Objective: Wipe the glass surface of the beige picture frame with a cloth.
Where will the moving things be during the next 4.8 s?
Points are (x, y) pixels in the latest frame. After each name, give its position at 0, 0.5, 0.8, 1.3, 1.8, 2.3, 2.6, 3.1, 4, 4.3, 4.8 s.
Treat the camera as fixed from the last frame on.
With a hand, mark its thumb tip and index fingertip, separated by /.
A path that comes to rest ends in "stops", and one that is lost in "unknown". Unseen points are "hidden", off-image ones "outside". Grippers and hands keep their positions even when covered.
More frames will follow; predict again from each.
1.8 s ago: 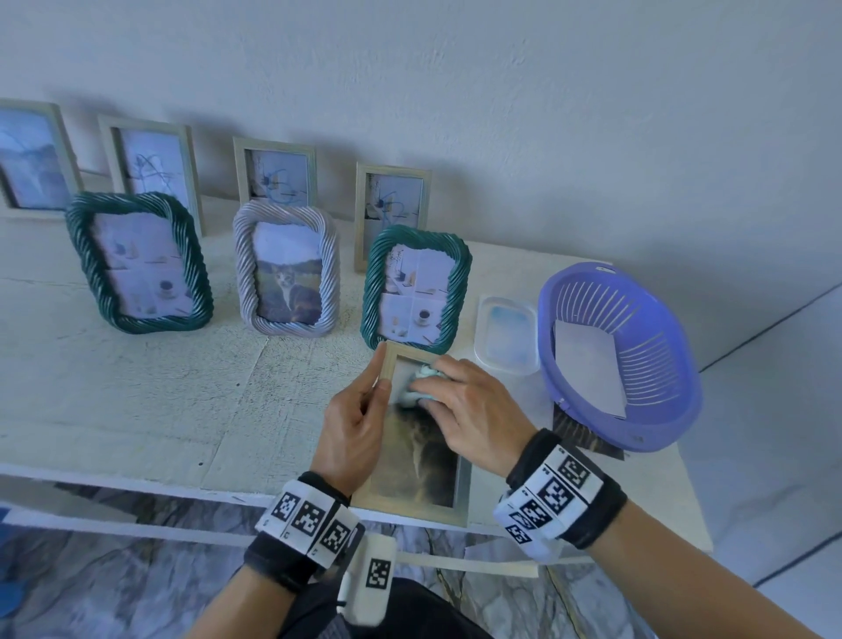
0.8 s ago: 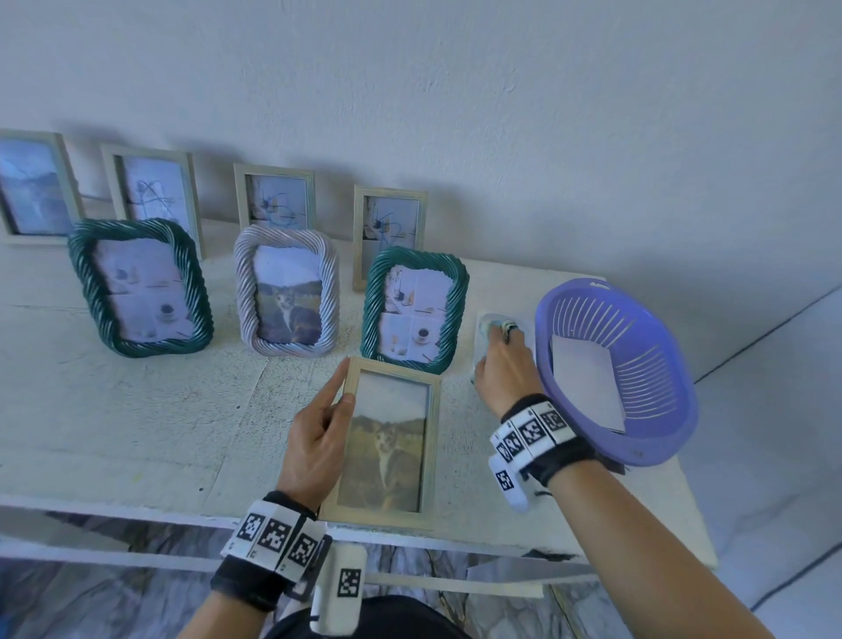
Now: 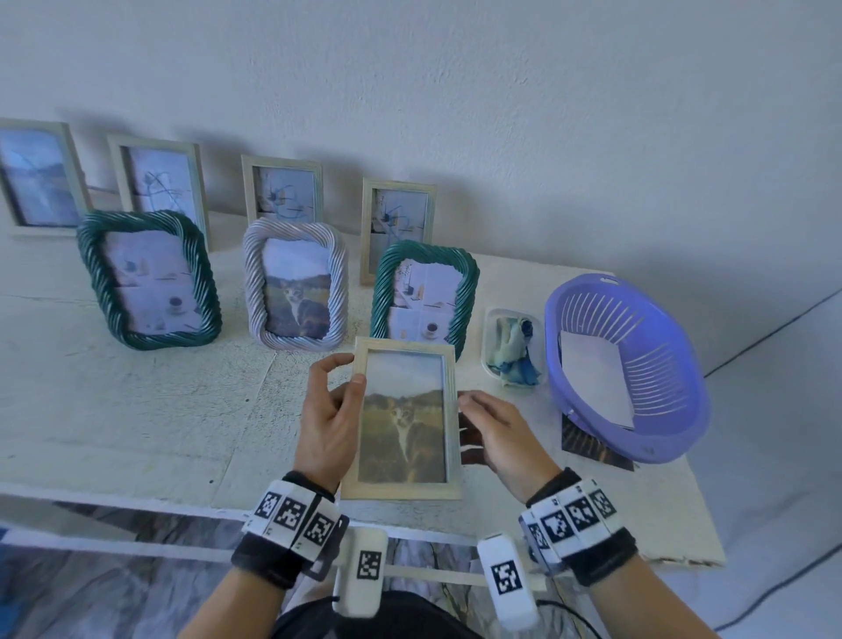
beige picture frame with cat photo: (404, 419) (407, 413) (410, 417) (441, 393) (487, 342) (536, 135) (526, 153) (510, 212) (502, 231) (503, 235) (499, 245)
left hand: (357, 374)/(356, 359) (421, 382)/(432, 385) (422, 386)/(430, 394) (418, 352)/(395, 331) (409, 255)/(460, 279) (488, 57)/(503, 119) (498, 104)/(506, 140) (495, 172)/(495, 202) (483, 197)/(484, 209) (487, 198)/(486, 211) (435, 144)/(430, 147)
right hand: (459, 398)/(444, 412) (412, 428)/(410, 387) (422, 438)/(422, 400) (489, 382)/(456, 413) (551, 313)/(502, 341) (586, 125)/(576, 129) (565, 147)/(569, 137) (545, 202)/(546, 201) (538, 217)/(534, 218) (540, 222)/(535, 222) (496, 158)/(487, 149)

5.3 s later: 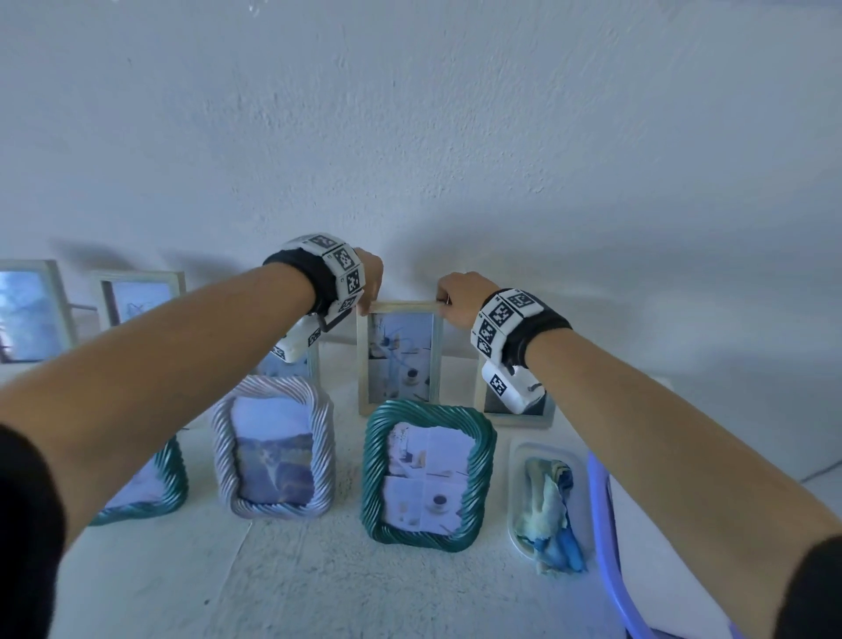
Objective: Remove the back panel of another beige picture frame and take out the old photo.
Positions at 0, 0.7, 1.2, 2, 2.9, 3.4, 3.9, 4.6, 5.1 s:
beige picture frame: (400, 357) (443, 358) (458, 638) outside outside outside outside outside outside
still-life collage photo: (400, 357) (445, 340) (458, 622) hidden hidden hidden hidden hidden hidden
left hand: (366, 310)/(366, 302) (380, 216)/(391, 222) (405, 506)/(395, 461) outside/(418, 584) outside/(373, 619) outside/(373, 614) outside/(374, 618) outside/(372, 629) outside/(371, 628)
right hand: (445, 304)/(446, 306) (505, 271)/(495, 292) (523, 566)/(505, 569) (519, 633)/outside outside outside outside (453, 623)/(470, 598) (432, 587)/(459, 577)

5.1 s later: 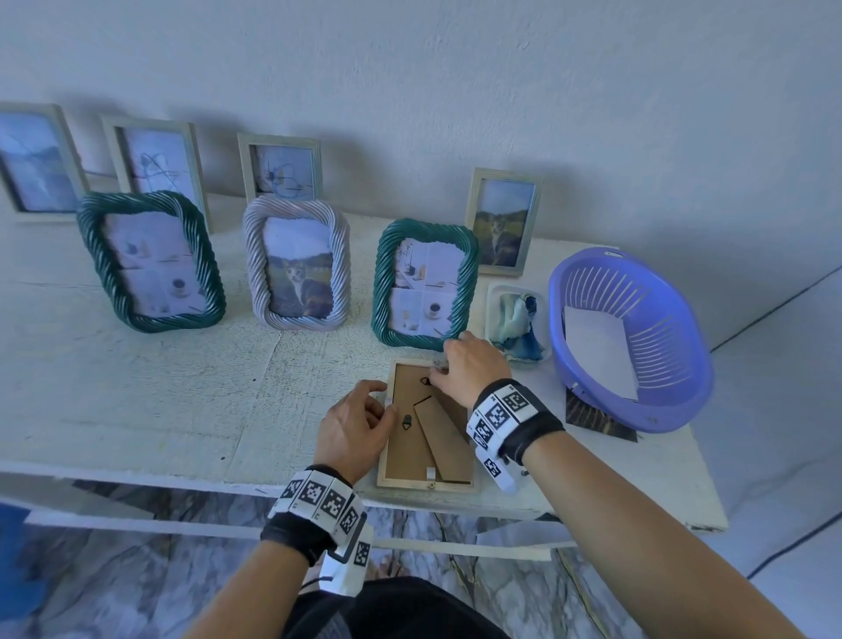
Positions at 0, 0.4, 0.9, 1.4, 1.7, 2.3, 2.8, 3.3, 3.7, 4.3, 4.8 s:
brown back panel with stand: (428, 424) (428, 424) (425, 423) (425, 423) (426, 425) (426, 424) (468, 424) (513, 438) stops
right hand: (430, 364)/(449, 361) (442, 358)/(453, 361) (431, 461)/(444, 471) (419, 488)/(434, 482) (428, 491)/(426, 484) (416, 434)/(424, 412) (460, 425)/(464, 413) (510, 444)/(508, 418) (490, 432)/(495, 412) (389, 470)/(430, 376) (391, 455)/(433, 368)

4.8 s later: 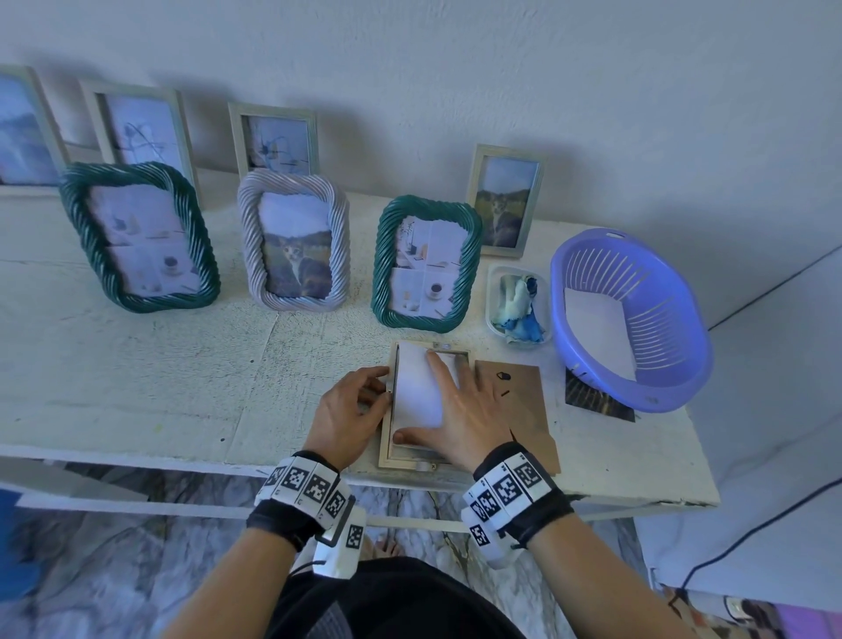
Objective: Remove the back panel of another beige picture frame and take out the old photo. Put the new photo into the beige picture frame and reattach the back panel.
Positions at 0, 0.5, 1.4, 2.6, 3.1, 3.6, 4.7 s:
beige picture frame: (428, 406) (427, 408) (428, 407) (448, 394) stops
still-life collage photo: (425, 395) (429, 398) (429, 401) (452, 366) (578, 458) (605, 415) (603, 417)
left hand: (385, 395)/(386, 370) (401, 387)/(398, 364) (411, 377)/(398, 355) (434, 355)/(448, 350) (557, 369)/(568, 331) (582, 343)/(580, 323) (581, 361)/(575, 338)
right hand: (393, 436)/(434, 350) (412, 416)/(429, 362) (423, 420)/(427, 384) (485, 386)/(482, 372) (619, 472)/(611, 470) (650, 434)/(658, 437) (590, 311)/(595, 284)

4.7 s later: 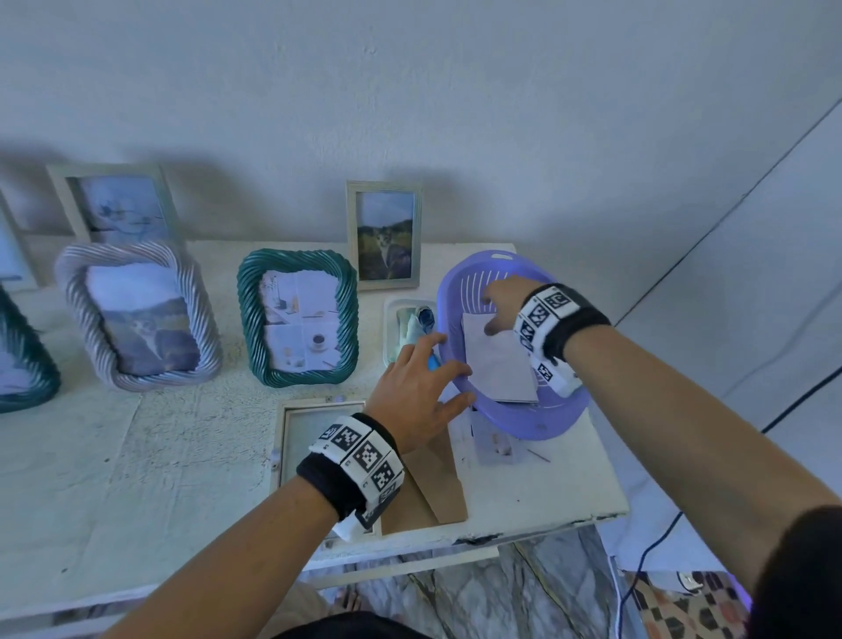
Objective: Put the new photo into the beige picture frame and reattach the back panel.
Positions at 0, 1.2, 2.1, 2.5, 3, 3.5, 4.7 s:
beige picture frame: (322, 457) (322, 457) (322, 476) stops
brown back panel with stand: (422, 474) (422, 474) (422, 474) (422, 474) (422, 474) (411, 466) (316, 473)
white-backed photo sheet: (499, 357) (438, 314) (336, 472) (327, 471) (323, 471) (323, 471) hidden
left hand: (470, 395)/(466, 370) (397, 318)/(396, 297) (271, 464)/(270, 450) stops
right hand: (484, 335)/(488, 306) (453, 243)/(438, 253) (371, 450)/(369, 450) (352, 447)/(359, 423) (339, 454)/(355, 434) (411, 475)/(437, 451) (340, 463)/(351, 453)

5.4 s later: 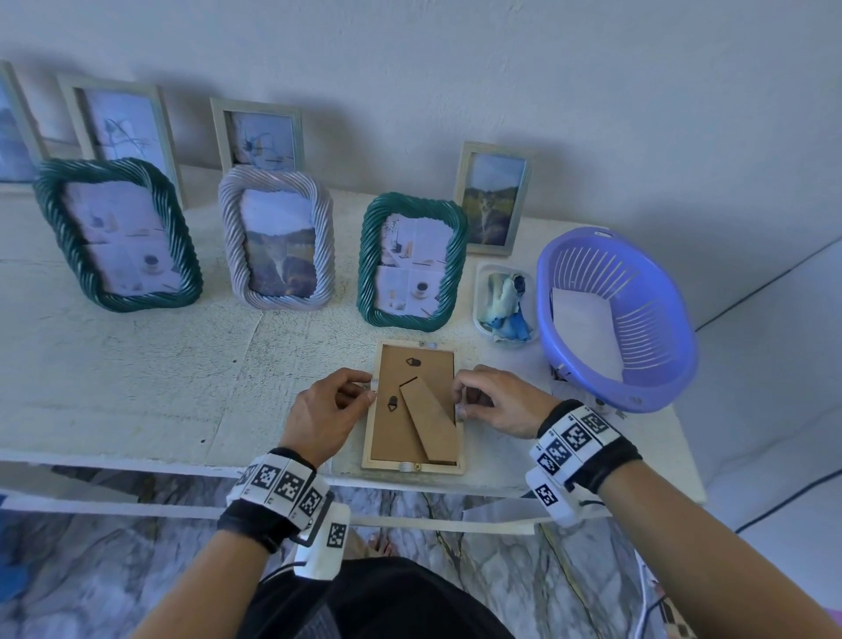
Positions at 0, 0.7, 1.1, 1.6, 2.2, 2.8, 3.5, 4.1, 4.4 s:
left hand: (370, 391)/(370, 380) (371, 392)/(375, 383) (365, 391)/(385, 391) (375, 400)/(373, 392) (378, 399)/(371, 396) (378, 398)/(369, 395) (379, 400)/(370, 397) (380, 399)/(371, 396) (374, 396)/(371, 381)
right hand: (457, 412)/(460, 406) (450, 404)/(467, 405) (450, 405)/(466, 405) (438, 373)/(442, 353) (442, 379)/(430, 341) (422, 395)/(426, 343) (400, 461)/(425, 379) (414, 443)/(426, 384) (426, 428)/(429, 381)

